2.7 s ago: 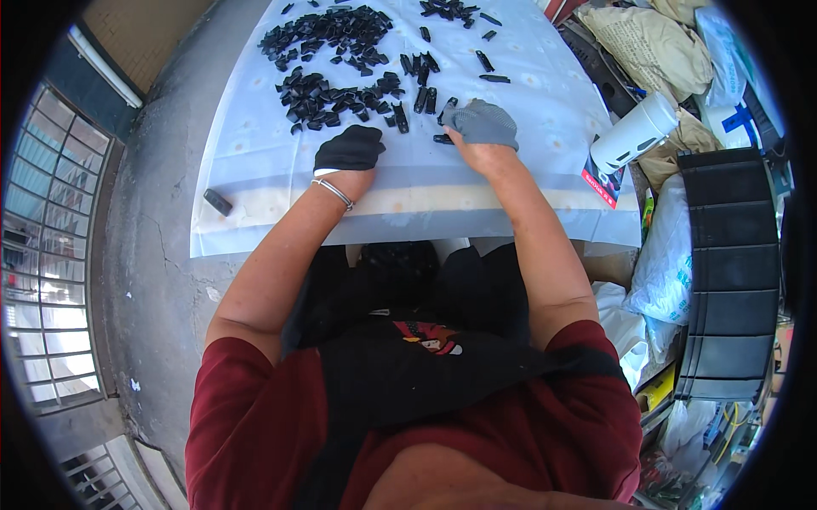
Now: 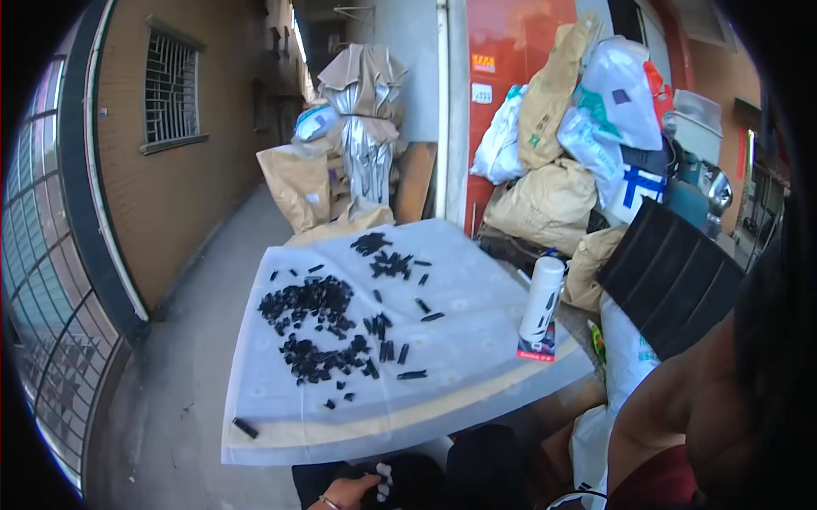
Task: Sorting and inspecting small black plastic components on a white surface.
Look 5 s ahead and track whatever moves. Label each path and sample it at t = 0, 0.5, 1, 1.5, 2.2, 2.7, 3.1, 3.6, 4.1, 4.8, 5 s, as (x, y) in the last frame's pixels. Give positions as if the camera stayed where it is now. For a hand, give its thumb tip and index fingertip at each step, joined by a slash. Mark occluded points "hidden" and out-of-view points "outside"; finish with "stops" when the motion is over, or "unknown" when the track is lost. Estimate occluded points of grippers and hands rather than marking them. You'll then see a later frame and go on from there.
long black plastic shell: (411, 375) (411, 375) (411, 375) (411, 375) (411, 375) (411, 375) (411, 375) (411, 375) (401, 375) (385, 395) (386, 403)
left hand: (380, 475)/(374, 478) (361, 467)/(370, 461) (363, 452)/(363, 432) (378, 448)/(388, 437) (363, 440)/(375, 446) (354, 436)/(371, 443) (364, 438)/(371, 452) (372, 433)/(368, 435) (355, 397)/(360, 388) (361, 398)/(358, 388) (363, 409)/(362, 393)
right hand: (712, 404)/(723, 380) (717, 346)/(715, 327) (412, 427)/(400, 414) (385, 452)/(379, 435) (378, 453)/(373, 442) (386, 452)/(383, 442) (396, 456)/(387, 450) (404, 433)/(407, 421) (412, 383)/(410, 379) (397, 404)/(398, 398) (394, 414)/(394, 406)

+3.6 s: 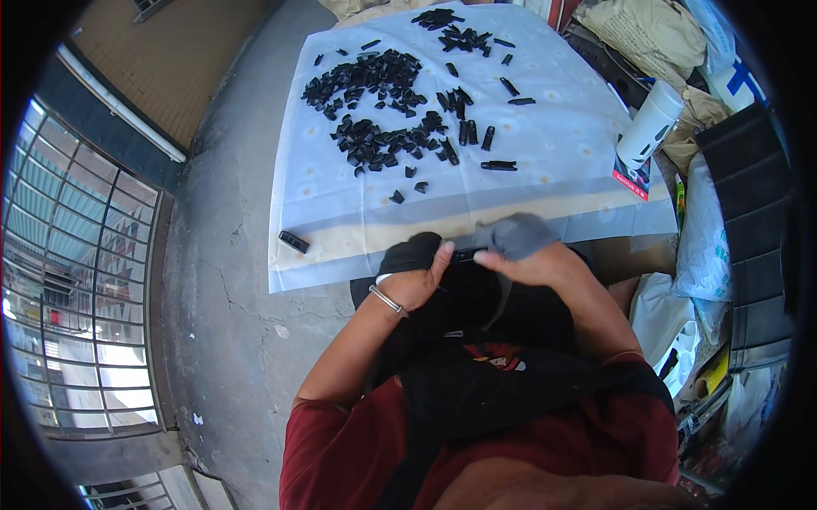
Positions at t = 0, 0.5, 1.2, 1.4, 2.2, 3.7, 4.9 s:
long black plastic shell: (499, 166) (484, 170) (467, 195) (470, 207) (448, 242) hidden hidden
long black plastic shell: (488, 138) (488, 138) (488, 138) (488, 138) (488, 138) (475, 130) (437, 221)
left hand: (446, 243)/(439, 244) (422, 192)/(428, 181) (430, 194)/(426, 182) (433, 209)/(432, 189) (431, 236)/(445, 249) (403, 194)/(398, 185) (416, 212)/(429, 230)
right hand: (484, 246)/(487, 230) (493, 181)/(490, 176) (477, 207)/(478, 198) (474, 221)/(474, 209) (456, 257)/(456, 244) (477, 154)/(483, 145) (458, 238)/(454, 222)

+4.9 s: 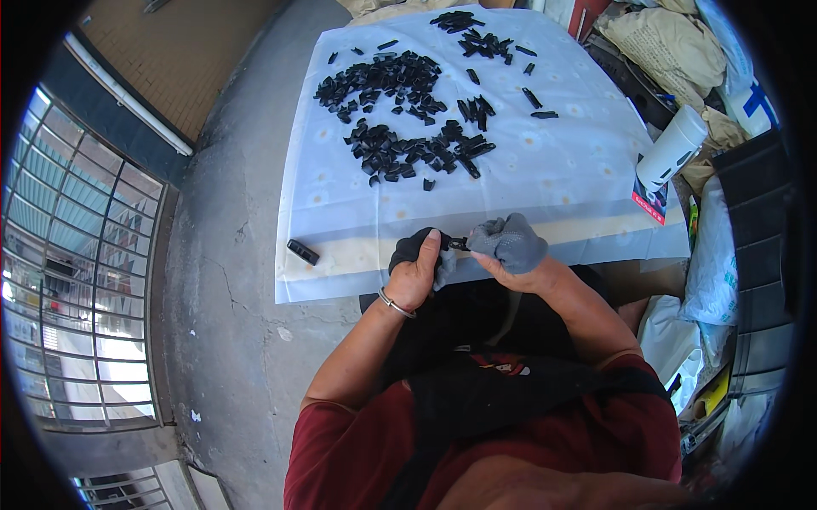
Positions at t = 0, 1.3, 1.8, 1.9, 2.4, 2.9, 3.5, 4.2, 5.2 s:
long black plastic shell: (481, 150) (477, 149) (466, 252) (464, 244) (453, 238) (452, 263) hidden hidden hidden
long black plastic shell: (468, 166) (468, 166) (468, 166) (468, 166) (468, 166) (468, 166) (463, 180) (453, 244) (450, 238)
left hand: (432, 228)/(444, 246) (434, 191)/(428, 187) (456, 249)/(449, 222) (454, 245)/(451, 233) (440, 226)/(446, 246) (438, 227)/(432, 230) (381, 192)/(384, 185) (438, 230)/(453, 231) (435, 225)/(448, 247)
right hand: (474, 257)/(470, 240) (485, 172)/(482, 160) (467, 259)/(461, 243) (460, 257)/(459, 240) (479, 252)/(474, 238) (476, 259)/(470, 247) (479, 190)/(468, 179) (455, 256)/(453, 240) (472, 257)/(464, 241)

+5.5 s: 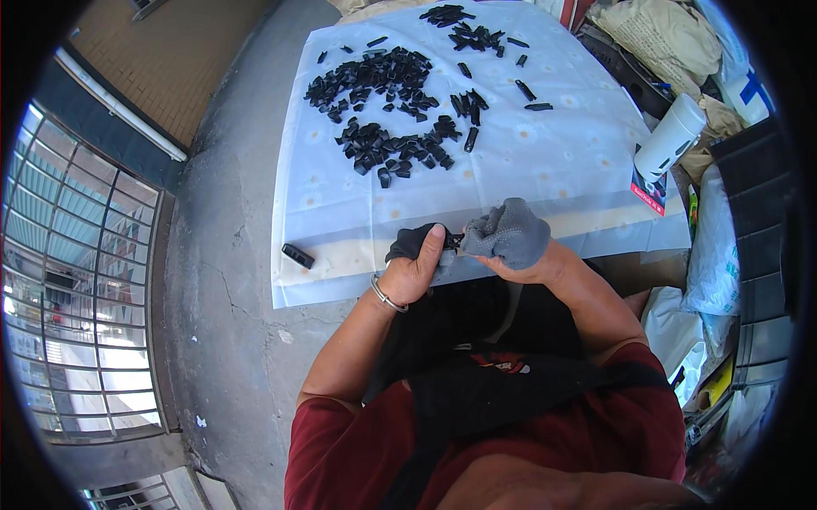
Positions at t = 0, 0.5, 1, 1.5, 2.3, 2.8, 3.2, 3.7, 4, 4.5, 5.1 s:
long black plastic shell: (453, 241) (450, 267) hidden hidden hidden hidden hidden hidden hidden hidden hidden
long black plastic shell: (471, 139) (471, 139) (471, 139) (482, 176) (482, 207) (482, 232) (460, 277) (462, 279) (454, 255) (457, 257) (463, 269)
long black plastic shell: (525, 91) (525, 91) (500, 82) hidden hidden hidden hidden hidden hidden hidden hidden
bunch of long black plastic shells: (468, 105) (468, 105) (468, 105) (468, 151) (482, 158) stops
left hand: (441, 227)/(445, 248) (441, 231)/(429, 236) (398, 194)/(392, 175) (395, 190)/(396, 179) (397, 204)/(404, 202) (436, 239)/(430, 224) (455, 262)/(448, 229) (448, 263)/(452, 250) (429, 236)/(439, 254) (443, 237)/(442, 253) (460, 249)/(455, 255)
right hand: (479, 251)/(472, 234) (463, 265)/(462, 251) (501, 94)/(508, 91) (475, 163)/(473, 152) (500, 203)/(494, 198) (487, 211)/(484, 222) (467, 271)/(460, 254) (460, 279)/(455, 258) (471, 258)/(468, 244) (475, 268)/(464, 257) (473, 272)/(469, 260)

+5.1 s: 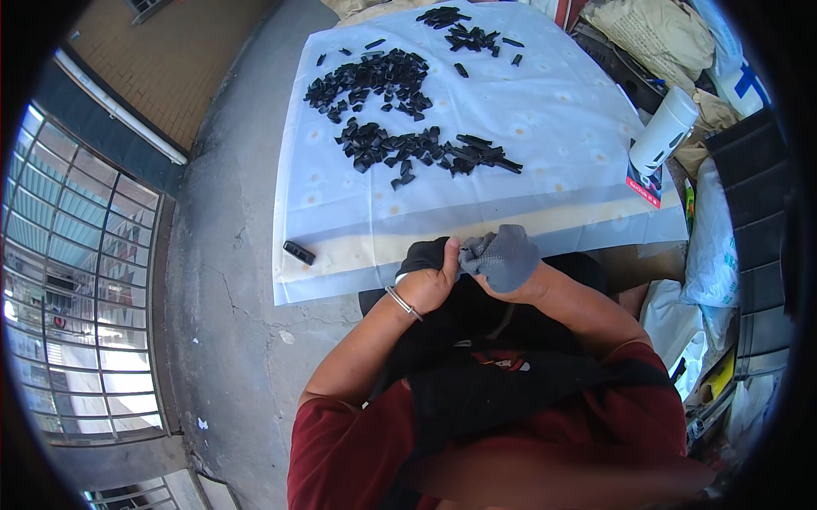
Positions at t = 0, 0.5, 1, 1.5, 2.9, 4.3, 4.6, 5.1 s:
left hand: (458, 243)/(453, 250) (391, 189)/(399, 180) (452, 248)/(456, 210) (430, 217)/(447, 220) (450, 240)/(449, 250) (454, 236)/(450, 226) (445, 223)/(455, 220) (438, 221)/(442, 238)
right hand: (471, 265)/(467, 254) (495, 166)/(481, 157) (465, 255)/(456, 236) (465, 238)/(458, 228) (471, 262)/(463, 248) (464, 232)/(463, 213) (463, 240)/(461, 223) (476, 246)/(474, 234)

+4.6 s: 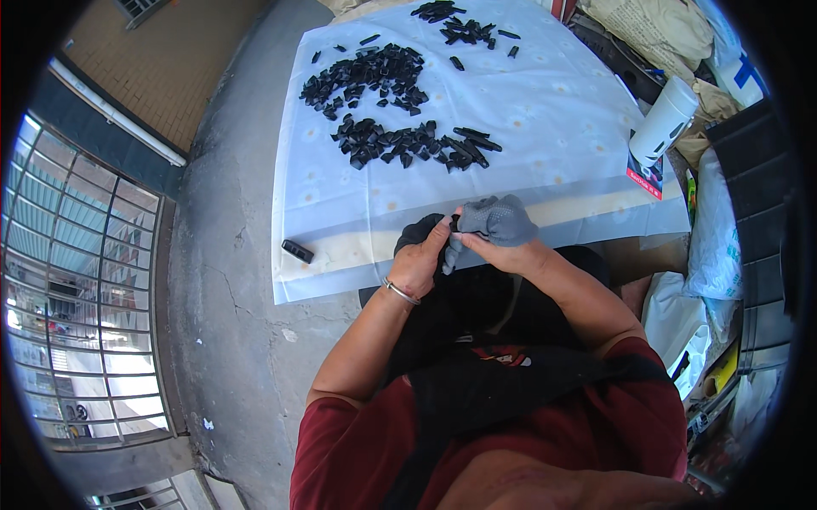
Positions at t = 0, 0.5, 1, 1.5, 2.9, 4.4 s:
left hand: (444, 219)/(454, 216) (436, 217)/(441, 234) (450, 221)/(449, 236) (406, 164)/(403, 152) (437, 212)/(425, 184) (418, 196)/(430, 214)
right hand: (461, 236)/(459, 218) (475, 242)/(473, 229) (467, 253)/(461, 239) (463, 158)/(460, 146) (448, 210)/(444, 195) (461, 219)/(457, 208)

